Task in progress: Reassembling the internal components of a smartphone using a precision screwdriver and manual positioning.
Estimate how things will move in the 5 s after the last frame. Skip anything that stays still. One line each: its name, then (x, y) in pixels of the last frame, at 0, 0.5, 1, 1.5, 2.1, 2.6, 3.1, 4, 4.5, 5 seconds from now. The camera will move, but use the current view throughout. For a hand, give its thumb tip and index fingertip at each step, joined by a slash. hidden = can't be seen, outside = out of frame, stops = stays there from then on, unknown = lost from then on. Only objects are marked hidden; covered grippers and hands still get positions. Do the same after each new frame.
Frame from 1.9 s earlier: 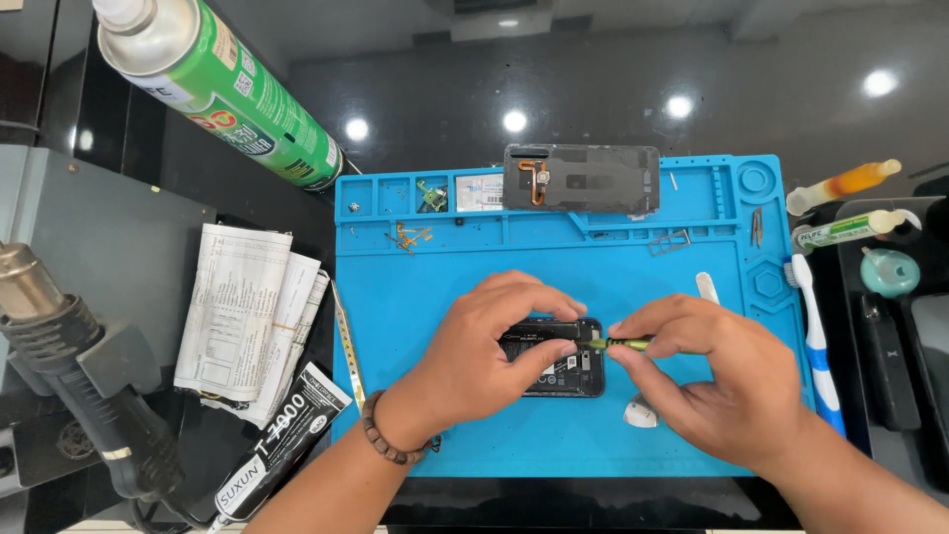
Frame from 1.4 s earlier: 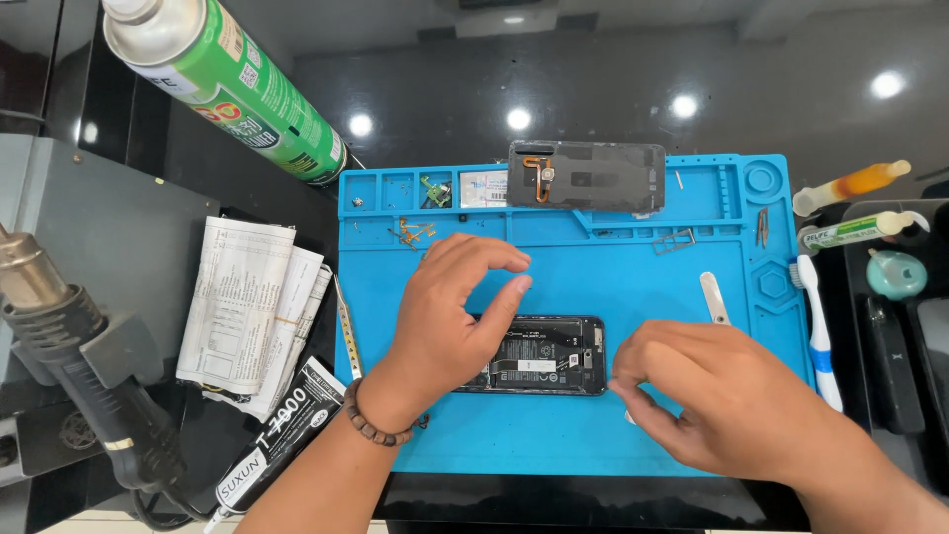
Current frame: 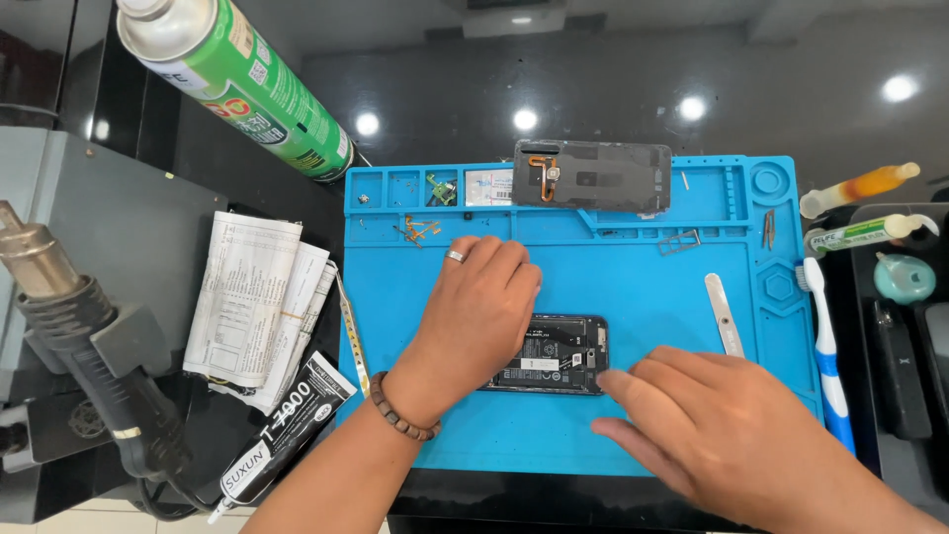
left hand: (533, 280)/(524, 294) (454, 231)/(452, 240) (491, 256)/(497, 248) (512, 283)/(521, 272) (502, 252)/(496, 237) (514, 250)/(502, 229) (491, 234)/(494, 224) (498, 222)/(495, 232) (497, 226)/(494, 241) (537, 288)/(527, 293)
right hand: (605, 419)/(621, 389) (618, 416)/(602, 385) (604, 406)/(611, 410) (597, 405)/(633, 417) (604, 413)/(599, 387) (605, 403)/(620, 402) (604, 404)/(603, 375) (626, 416)/(610, 406) (602, 416)/(617, 387) (611, 400)/(603, 374)

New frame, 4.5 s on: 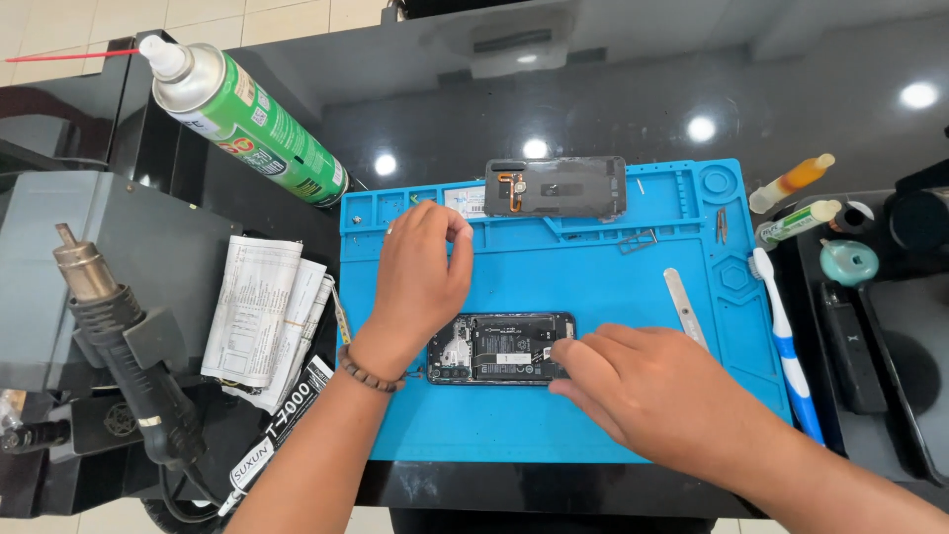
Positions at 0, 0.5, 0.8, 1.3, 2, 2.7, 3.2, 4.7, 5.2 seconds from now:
left hand: (463, 230)/(463, 244) (489, 276)/(479, 280) (485, 281)/(474, 283) (458, 259)/(445, 240) (537, 330)/(525, 304) (541, 333)/(526, 308) (548, 333)/(530, 310) stops
right hand: (554, 389)/(564, 361) (562, 375)/(553, 351) (556, 370)/(550, 343) (556, 368)/(552, 366) (567, 334)/(561, 329) (557, 333)/(555, 327) (555, 334)/(563, 331) stops

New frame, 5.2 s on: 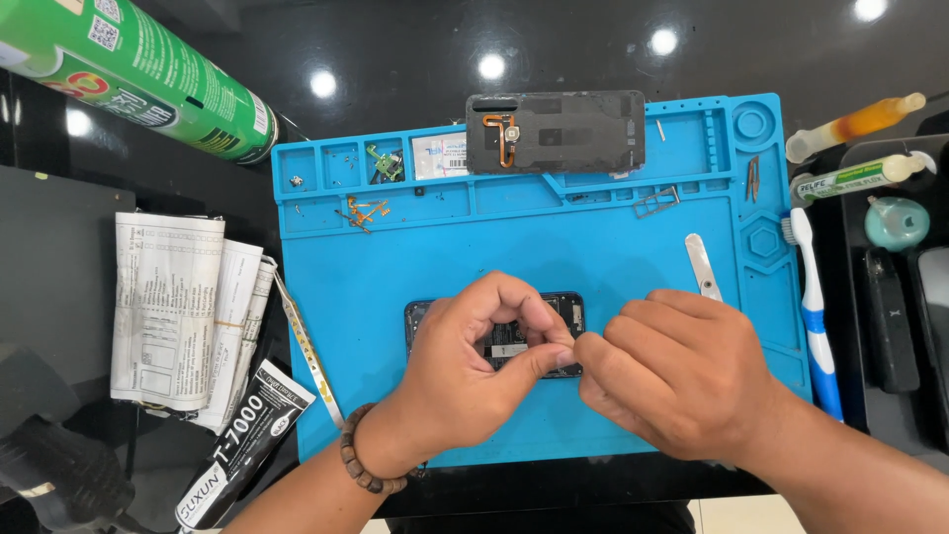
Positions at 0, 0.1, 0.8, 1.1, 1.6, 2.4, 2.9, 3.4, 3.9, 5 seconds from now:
green precision screwdriver: hidden hidden (670, 304) (650, 290) (692, 326) (678, 344) (665, 347) (638, 349) (661, 336) (634, 314)
left hand: (573, 349)/(548, 329) (575, 350)/(550, 331) (543, 327)/(533, 302) (542, 324)/(530, 305) (545, 329)/(528, 308) (544, 331)/(526, 319) (542, 330)/(528, 321) (539, 328)/(526, 319) (550, 334)/(551, 317) (516, 303)/(521, 292)
right hand: (586, 352)/(594, 349) (586, 351)/(594, 350) (652, 290)/(626, 287) (624, 290)/(644, 275) (654, 350)/(729, 325) (646, 359)/(713, 362) (644, 358)/(706, 369) (617, 372)/(679, 368) (623, 359)/(694, 331) (604, 335)/(616, 307)

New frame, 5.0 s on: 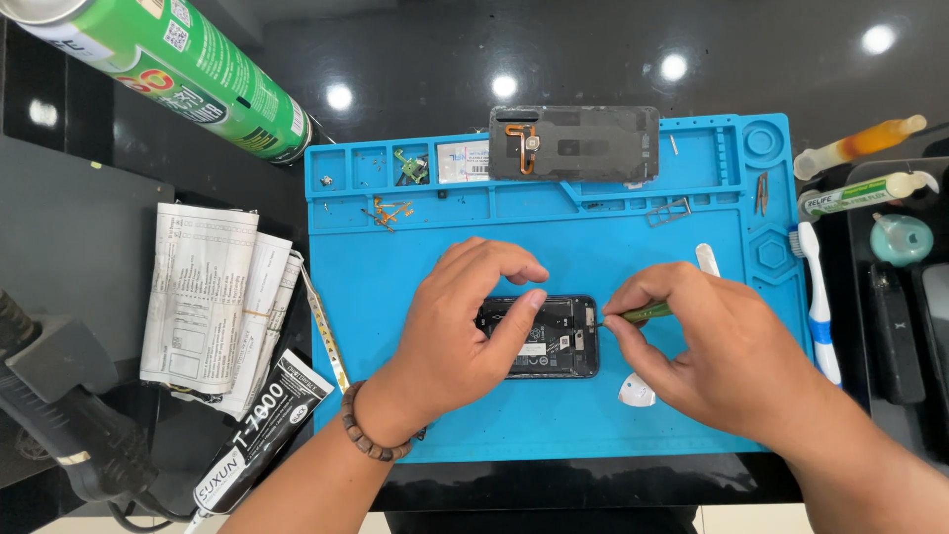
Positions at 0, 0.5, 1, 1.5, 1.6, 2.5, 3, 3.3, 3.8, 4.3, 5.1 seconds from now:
green precision screwdriver: (647, 313) (644, 319) (644, 319) (643, 318) (644, 319) (644, 315) (647, 314) (663, 310) (679, 314) (679, 317) (694, 327)
left hand: (536, 294)/(541, 285) (539, 295)/(540, 291) (544, 301)/(543, 301) (552, 308)/(549, 307) (551, 308)/(550, 307) (583, 334)/(574, 328) (586, 331)/(565, 340) (587, 331)/(585, 319) (591, 336)/(583, 334) stops
right hand: (617, 333)/(630, 305) (615, 336)/(627, 314) (616, 334)/(627, 313) (617, 333)/(629, 312) (616, 333)/(627, 312) (615, 328)/(628, 306) (618, 325)/(632, 306) (623, 322)/(652, 292) (632, 322)/(681, 300) (633, 328)/(678, 306) (685, 323)/(706, 305)

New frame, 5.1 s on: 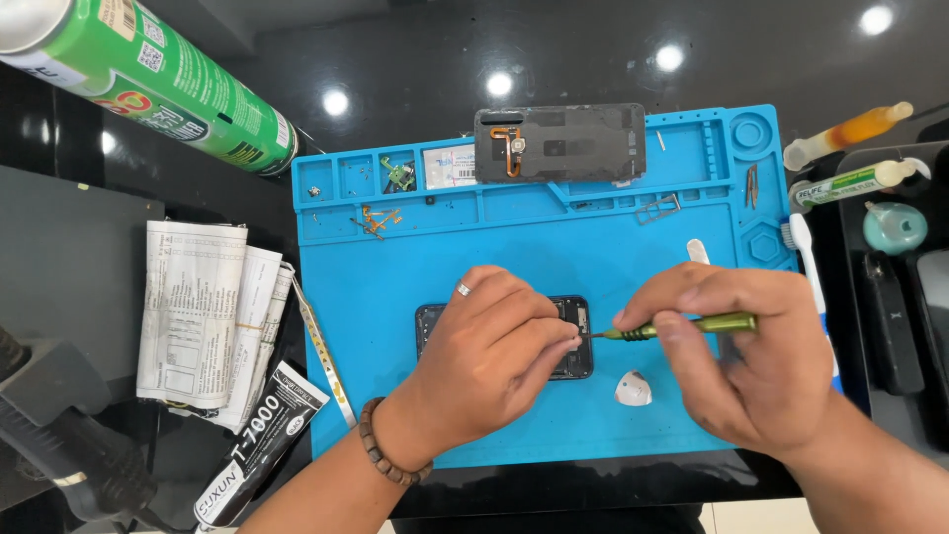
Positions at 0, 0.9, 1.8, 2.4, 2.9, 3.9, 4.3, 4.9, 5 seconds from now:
green precision screwdriver: (679, 326) (635, 381) (629, 368) (630, 376) (635, 377) (608, 372) (607, 367) (629, 347) (631, 344)
left hand: (576, 337)/(571, 338) (572, 346)/(588, 343) (576, 354)/(588, 353) (574, 350)/(568, 353) (580, 350)/(577, 355) stops
right hand: (670, 322)/(689, 304) (592, 344)/(588, 337) (590, 347)/(598, 348) (588, 352)/(596, 348) (595, 345)/(598, 346) (599, 346)/(596, 345) (604, 344)/(596, 345) (614, 330)/(613, 340) (619, 332)/(614, 341)

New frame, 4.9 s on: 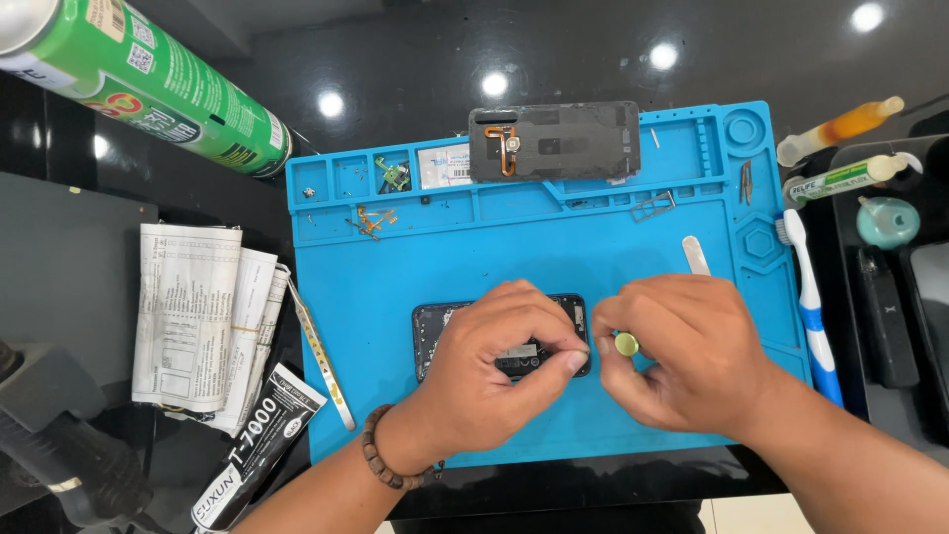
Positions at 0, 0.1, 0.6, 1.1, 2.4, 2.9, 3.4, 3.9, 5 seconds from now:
green precision screwdriver: (624, 344) (626, 341) (677, 289) (731, 287) (674, 322) (638, 313) (627, 314) hidden (590, 335)
left hand: (581, 352)/(579, 360) (577, 351)/(577, 355) (558, 346)/(561, 348) (547, 335)/(548, 336) (572, 336)/(573, 333) (504, 284)/(509, 266) (481, 270)/(488, 262) (480, 277)/(478, 276) (498, 284)/(503, 283)
right hand: (609, 328)/(608, 337) (614, 329)/(609, 339) (645, 279)/(645, 280) (737, 270)/(752, 270) (632, 351)/(690, 321) (605, 320)/(629, 310) (594, 324)/(614, 314) (582, 349)/(603, 331) (581, 337)/(605, 330)

